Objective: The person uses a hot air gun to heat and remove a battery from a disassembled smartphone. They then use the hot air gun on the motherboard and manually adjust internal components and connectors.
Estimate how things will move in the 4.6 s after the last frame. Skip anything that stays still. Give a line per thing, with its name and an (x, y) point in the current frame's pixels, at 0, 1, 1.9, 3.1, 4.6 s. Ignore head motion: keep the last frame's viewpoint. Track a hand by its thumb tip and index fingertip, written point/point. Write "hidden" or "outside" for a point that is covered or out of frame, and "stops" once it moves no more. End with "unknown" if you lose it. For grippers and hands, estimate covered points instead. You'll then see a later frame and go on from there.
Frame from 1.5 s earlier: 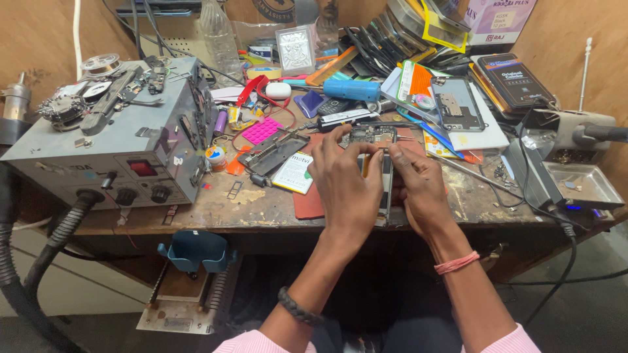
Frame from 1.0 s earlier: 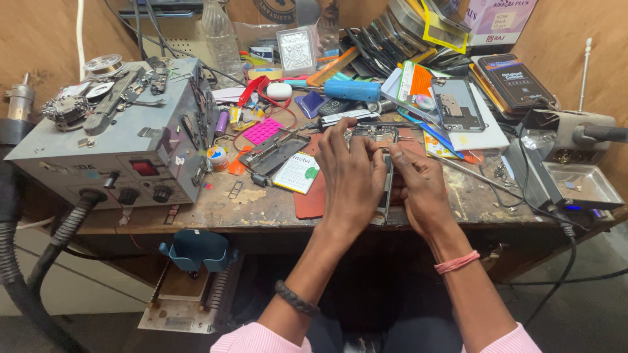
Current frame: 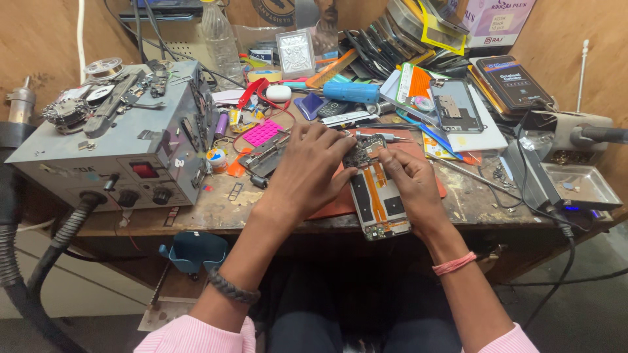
left hand: (355, 173)/(353, 140) (355, 177)/(355, 150) (347, 147)/(347, 141) (363, 161)/(365, 163) (366, 163)/(365, 161)

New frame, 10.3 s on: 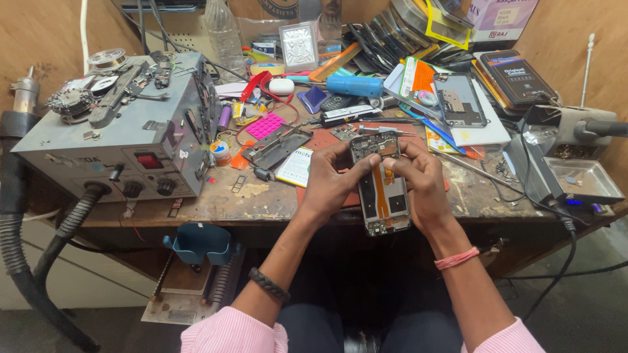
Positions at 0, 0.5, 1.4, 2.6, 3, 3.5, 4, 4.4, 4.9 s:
right hand: (392, 161)/(382, 150) (385, 161)/(380, 148) (378, 162)/(382, 155) (380, 163)/(378, 153) (386, 162)/(381, 152) (379, 163)/(379, 154) (385, 159)/(379, 151) (381, 163)/(377, 149) (379, 163)/(383, 155)

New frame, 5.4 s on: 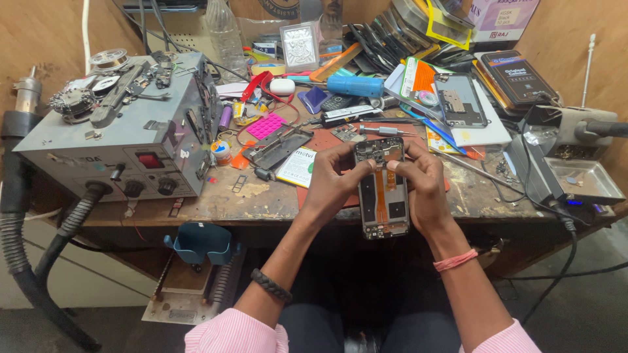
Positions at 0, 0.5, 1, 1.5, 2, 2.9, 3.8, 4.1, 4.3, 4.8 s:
disassembled smartphone with orange flex cables: (382, 189) (380, 189) (378, 190) (380, 190) (380, 190) (379, 187) (371, 172) (368, 165) (368, 161) (375, 158)
left hand: (373, 162)/(375, 156) (376, 166)/(376, 155) (372, 165)/(374, 157) (374, 165)/(377, 156) (374, 165)/(377, 155) (374, 164)/(375, 156) (359, 146)/(359, 140) (346, 138)/(349, 131) (345, 135)/(347, 127) (345, 131)/(349, 126)
right hand: (393, 163)/(383, 150) (386, 167)/(381, 153) (379, 167)/(381, 155) (383, 167)/(383, 151) (384, 168)/(383, 152) (387, 163)/(382, 150) (382, 159)/(378, 146) (379, 158)/(373, 148) (379, 152)/(369, 143) (386, 150)/(377, 144)

